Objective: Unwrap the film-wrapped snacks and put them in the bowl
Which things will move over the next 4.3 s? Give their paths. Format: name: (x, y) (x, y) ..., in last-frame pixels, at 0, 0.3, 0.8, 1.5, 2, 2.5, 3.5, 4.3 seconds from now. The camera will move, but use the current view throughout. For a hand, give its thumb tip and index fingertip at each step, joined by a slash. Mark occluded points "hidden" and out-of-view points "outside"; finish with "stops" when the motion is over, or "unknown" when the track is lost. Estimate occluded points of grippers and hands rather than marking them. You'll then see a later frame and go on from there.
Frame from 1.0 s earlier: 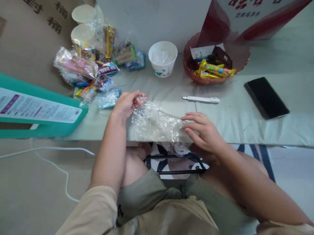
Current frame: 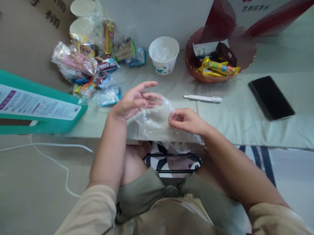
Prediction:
clear plastic film: (162, 123) (171, 105) (172, 106) (171, 110) (175, 114) (168, 111) (174, 93) (153, 55)
left hand: (150, 101)/(157, 88) (165, 101)/(164, 100) (161, 104)/(159, 103) (156, 109)/(163, 113) (155, 115)/(163, 96) (163, 100)/(159, 97) (168, 100)/(165, 91) (155, 59)/(149, 56)
right hand: (167, 124)/(170, 123) (173, 103)/(176, 101) (182, 100)/(180, 105) (201, 83)/(180, 86) (185, 107)/(186, 89) (177, 108)/(179, 106) (178, 106)/(183, 103) (181, 101)/(175, 103)

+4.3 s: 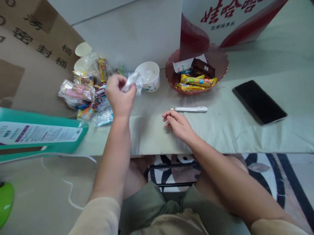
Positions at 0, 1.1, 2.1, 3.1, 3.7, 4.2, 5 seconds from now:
clear plastic film: (133, 83) hidden (150, 78) stops
blue snack packet: (104, 117) hidden (106, 120) (82, 120) (145, 124) (155, 127) (159, 110)
left hand: (136, 85)/(129, 85) (158, 67)/(155, 70) (116, 125)/(106, 116) (69, 123)/(72, 124) (142, 115)/(145, 119) (168, 120)/(172, 122) (163, 119)/(155, 106)
right hand: (166, 117)/(161, 118) (157, 126)/(151, 129) (159, 129)/(155, 131) (157, 130)/(155, 132) (150, 127)/(154, 123) (152, 128)/(161, 111) (167, 113)/(171, 111)

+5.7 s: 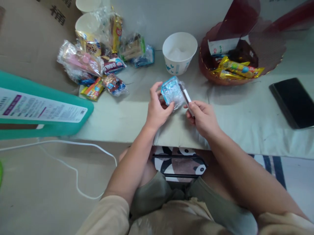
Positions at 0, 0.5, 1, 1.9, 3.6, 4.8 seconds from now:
blue snack packet: (172, 92) (161, 86) (184, 109) (181, 109) (179, 112) (207, 55)
clear plastic film: hidden hidden hidden (185, 108) (174, 122) (181, 115)
white utility knife: (187, 99) (194, 105) (214, 101) (219, 106) stops
left hand: (176, 102)/(164, 84) (164, 93)/(148, 80) (184, 112)/(177, 102) (168, 110)/(167, 106) (163, 87)/(164, 97) (161, 89)/(164, 95)
right hand: (186, 100)/(185, 108) (195, 111)/(196, 120) (212, 108)/(209, 102) (201, 112)/(199, 108) (181, 122)/(185, 104) (212, 41)/(219, 34)

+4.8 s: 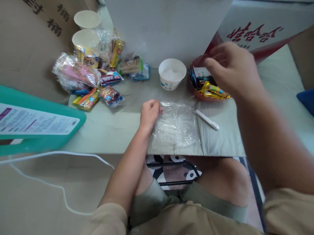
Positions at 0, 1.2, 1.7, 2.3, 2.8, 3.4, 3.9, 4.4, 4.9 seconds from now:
clear plastic film: (176, 126) (173, 117) (188, 121) (186, 123) (186, 120) (175, 120) (173, 124) (175, 128) (172, 122)
left hand: (158, 104)/(161, 109) (145, 115)/(153, 115) (165, 131)/(163, 125) (141, 109)/(144, 107) (161, 119)/(157, 128) (148, 104)/(147, 114) (139, 120)/(131, 114) (151, 130)/(145, 129) (148, 117)/(145, 118)
right hand: (199, 74)/(203, 70) (194, 130)/(193, 130) (212, 115)/(213, 117) (222, 115)/(218, 117) (222, 108)/(218, 110) (198, 123)/(204, 106) (198, 143)/(193, 127) unknown

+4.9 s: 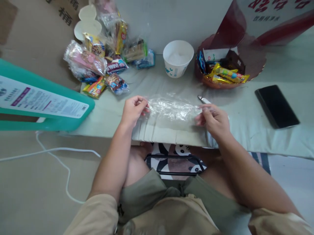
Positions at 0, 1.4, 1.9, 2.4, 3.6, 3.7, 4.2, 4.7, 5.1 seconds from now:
clear plastic film: (174, 109) (179, 115) (172, 137) (179, 109) (174, 106) (175, 105) (179, 102) stops
left hand: (149, 102)/(146, 103) (161, 107)/(159, 97) (162, 126)/(167, 108) (176, 106)/(175, 106) (168, 101)/(168, 83) (170, 102)/(171, 92) (173, 96)/(169, 96) (163, 95)/(161, 89) (183, 103)/(180, 93)
right hand: (198, 109)/(196, 110) (210, 111)/(217, 88) (175, 128)/(170, 122) (183, 106)/(184, 106) (183, 100)/(192, 87) (185, 97)/(194, 85) (184, 100)/(184, 98) (184, 100)/(189, 93) (182, 99)/(184, 101)

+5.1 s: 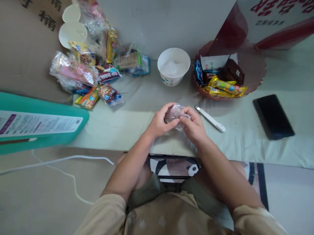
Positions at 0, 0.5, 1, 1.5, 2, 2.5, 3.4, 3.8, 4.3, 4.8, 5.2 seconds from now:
clear plastic film: (176, 115) (153, 90) (160, 81) (166, 74) (171, 67) stops
white utility knife: (210, 119) (210, 119) (210, 119) (210, 119) (210, 119) (210, 119) (191, 112) (192, 113) (188, 105) (194, 110) (178, 112)
film-wrapped brown and blue snack: (110, 95) (110, 95) (110, 95) (111, 94) (113, 93) (115, 93) (158, 101) (164, 101) (174, 105) (165, 99) (170, 102)
left hand: (179, 119)/(177, 106) (154, 91)/(151, 91) unknown
right hand: (178, 116)/(181, 116) (185, 114)/(181, 109) (186, 110)/(180, 108) (184, 111)/(178, 111) (184, 112)/(179, 112) (180, 116)/(176, 115) (191, 117)/(189, 111) (189, 116)/(187, 111) (176, 109)/(181, 104) (190, 109)/(182, 114) (176, 115)/(174, 124)

